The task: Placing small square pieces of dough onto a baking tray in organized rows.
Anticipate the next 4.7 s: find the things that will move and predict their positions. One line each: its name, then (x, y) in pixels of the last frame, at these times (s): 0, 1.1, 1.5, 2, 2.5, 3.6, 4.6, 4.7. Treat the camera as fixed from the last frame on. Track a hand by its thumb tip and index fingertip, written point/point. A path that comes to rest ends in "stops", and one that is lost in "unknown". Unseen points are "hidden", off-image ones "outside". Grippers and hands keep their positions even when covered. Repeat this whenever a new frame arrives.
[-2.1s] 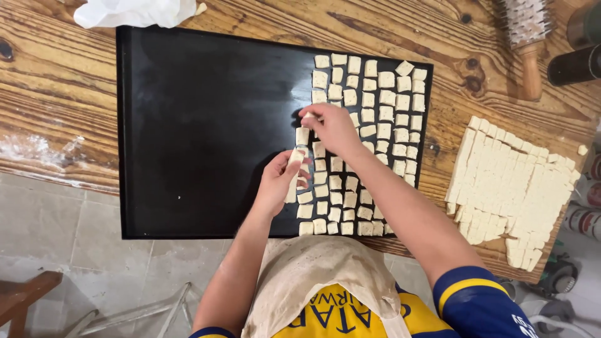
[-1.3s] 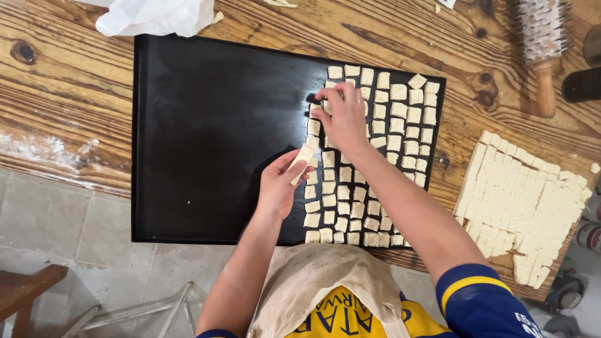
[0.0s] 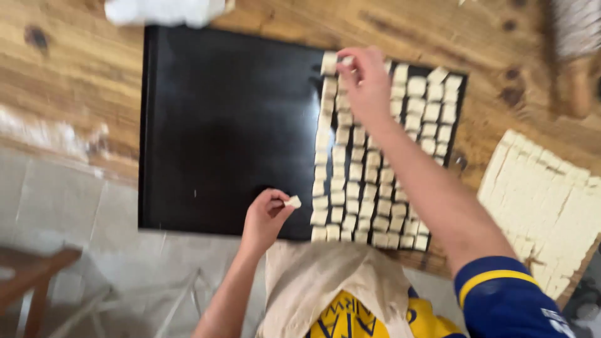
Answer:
dough strip: (492, 174) (504, 189) (522, 202) outside (473, 226) (286, 241) (265, 233) (264, 231)
left hand: (292, 206)/(286, 203) (464, 211)/(465, 198) (485, 184)/(482, 162) (539, 204)/(546, 183) (445, 205)/(451, 177) (293, 235)/(294, 218) (279, 230)/(268, 215) (271, 226)/(266, 217)
right hand: (340, 64)/(339, 56) (494, 152)/(501, 142) (497, 176)/(508, 165) (580, 195)/(582, 175) (461, 181)/(457, 167) (300, 198)/(304, 191) (296, 163)/(300, 157) (297, 162)/(298, 156)

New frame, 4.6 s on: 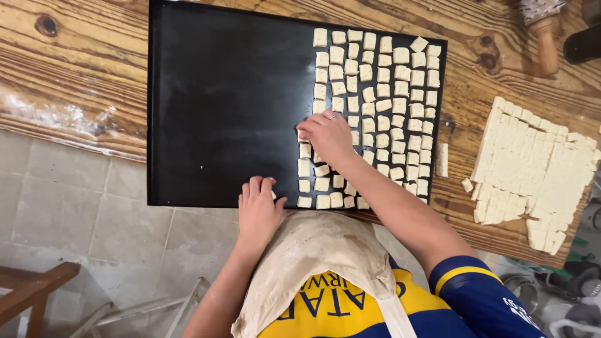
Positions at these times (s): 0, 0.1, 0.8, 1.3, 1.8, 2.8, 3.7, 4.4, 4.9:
short dough strip: (442, 160) (442, 160) (442, 160) (443, 161) (319, 154) (292, 116) hidden hidden hidden
left hand: (284, 202)/(273, 186) (277, 199)/(271, 190) (274, 177)/(266, 164) (301, 161)/(303, 152) (320, 155)/(320, 149) (296, 119)/(281, 105) (258, 156)/(255, 150) (300, 171)/(302, 170) (489, 151)/(478, 121)
right hand: (297, 133)/(300, 128) (298, 129)/(298, 124) (321, 106)/(323, 98) (442, 158)/(449, 154) (322, 144)/(321, 133) (297, 77)/(299, 66) (297, 72)/(304, 67) (509, 103)/(519, 84) (499, 125)/(506, 112)

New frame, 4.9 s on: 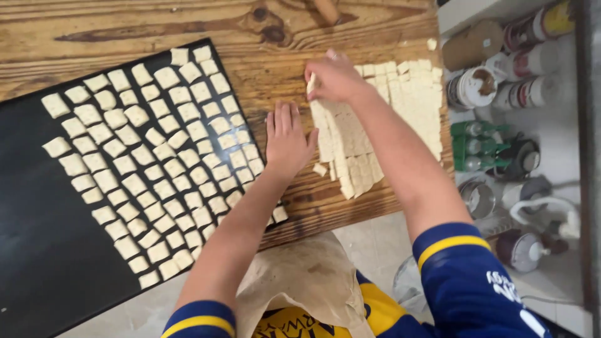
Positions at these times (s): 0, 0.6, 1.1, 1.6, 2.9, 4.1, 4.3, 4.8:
dough strip: (316, 113) (334, 110) (281, 134) (108, 194) outside (6, 235) (37, 253) (99, 283)
left hand: (317, 130)/(293, 104) (342, 133)/(327, 92) (295, 132)/(277, 112) (106, 205)/(86, 190) outside outside (29, 261)/(17, 255) (93, 302)/(84, 285)
right hand: (306, 103)/(308, 85) (337, 98)/(338, 77) (295, 104)/(291, 94) (122, 177)/(116, 161) (7, 136)/outside outside (40, 258)/(37, 236) (118, 293)/(122, 281)

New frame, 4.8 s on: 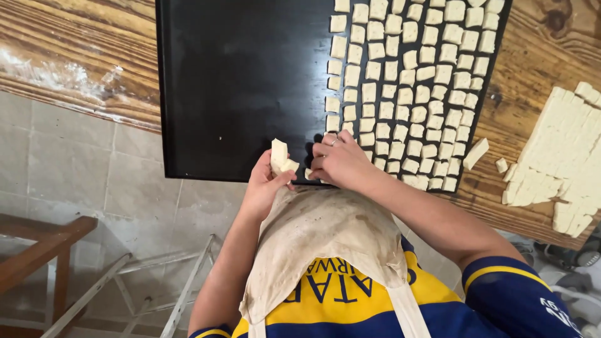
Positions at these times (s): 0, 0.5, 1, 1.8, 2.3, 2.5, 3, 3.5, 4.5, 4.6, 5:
dough strip: (282, 159) (284, 159) (294, 162) (299, 162) hidden hidden hidden hidden hidden hidden hidden
short dough strip: (475, 153) (475, 153) (475, 153) (475, 153) (475, 153) (475, 153) (494, 152) (425, 146) (308, 104) (305, 90) hidden
left hand: (292, 173)/(286, 155) (295, 173)/(286, 153) (296, 174)/(294, 159) (305, 166)/(299, 154) (311, 142)/(303, 126) (296, 140)/(295, 133) (371, 142)/(376, 141) (427, 154)/(430, 151) (313, 103)/(300, 98) (311, 92)/(300, 87) (304, 87)/(297, 70)
right hand: (309, 176)/(316, 168) (306, 168)/(312, 164) (306, 159)/(312, 151) (314, 122)/(313, 115) (313, 94)/(315, 93) (322, 93)/(323, 75) (489, 147)/(496, 140) (433, 145)/(442, 128) (312, 61)/(316, 54) (311, 53)/(317, 33) (313, 35)/(317, 20)

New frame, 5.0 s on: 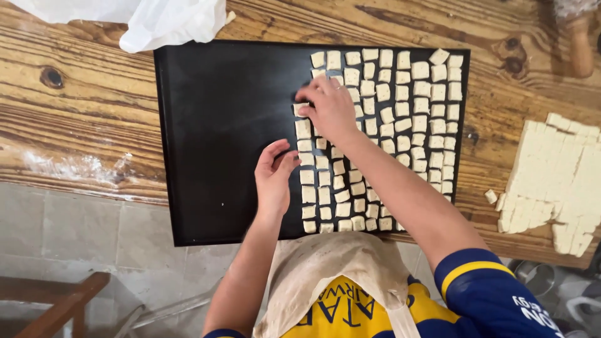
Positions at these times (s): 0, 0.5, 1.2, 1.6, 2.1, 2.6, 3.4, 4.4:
dough strip: (516, 158) (516, 158) (544, 159) (565, 178) (409, 169) (285, 164) (279, 138) (284, 169)
left hand: (292, 155)/(284, 141) (297, 188)/(301, 186) (525, 190)/(521, 157) (555, 208)/(561, 168) (423, 166)/(409, 155) (296, 155)/(277, 139) (285, 119)/(268, 110) (287, 161)/(290, 149)
right hand: (296, 110)/(298, 97) (532, 129)/(547, 107) (542, 168)/(551, 158) (595, 172)/outside (440, 155)/(428, 153) (321, 102)/(313, 95) (292, 107)/(294, 96) (292, 70)/(295, 72)

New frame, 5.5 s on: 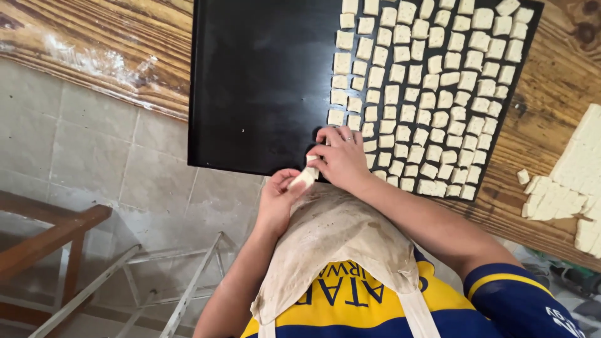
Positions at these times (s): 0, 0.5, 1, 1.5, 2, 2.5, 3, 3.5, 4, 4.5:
square dough piece: hidden hidden hidden hidden hidden (565, 194) (532, 163) (362, 97) (344, 79) (396, 95)
square dough piece: hidden hidden hidden hidden hidden hidden (469, 166) (317, 100) stops
left hand: (303, 182)/(297, 173) (304, 173)/(300, 164) (318, 156)/(302, 143) (319, 149)/(309, 136) (331, 155)/(317, 146) (541, 197)/(546, 187) (474, 173)/(470, 164) (319, 103)/(313, 103) (314, 104)/(287, 80) (479, 182)/(484, 173)
right hand: (305, 162)/(314, 154) (308, 142)/(309, 135) (317, 130)/(318, 123) (309, 116)/(319, 100) (535, 151)/(541, 134) (539, 202)/(552, 190) (512, 166)/(514, 151) (350, 97)/(348, 89) (334, 76)/(338, 63) (525, 207)/(546, 191)

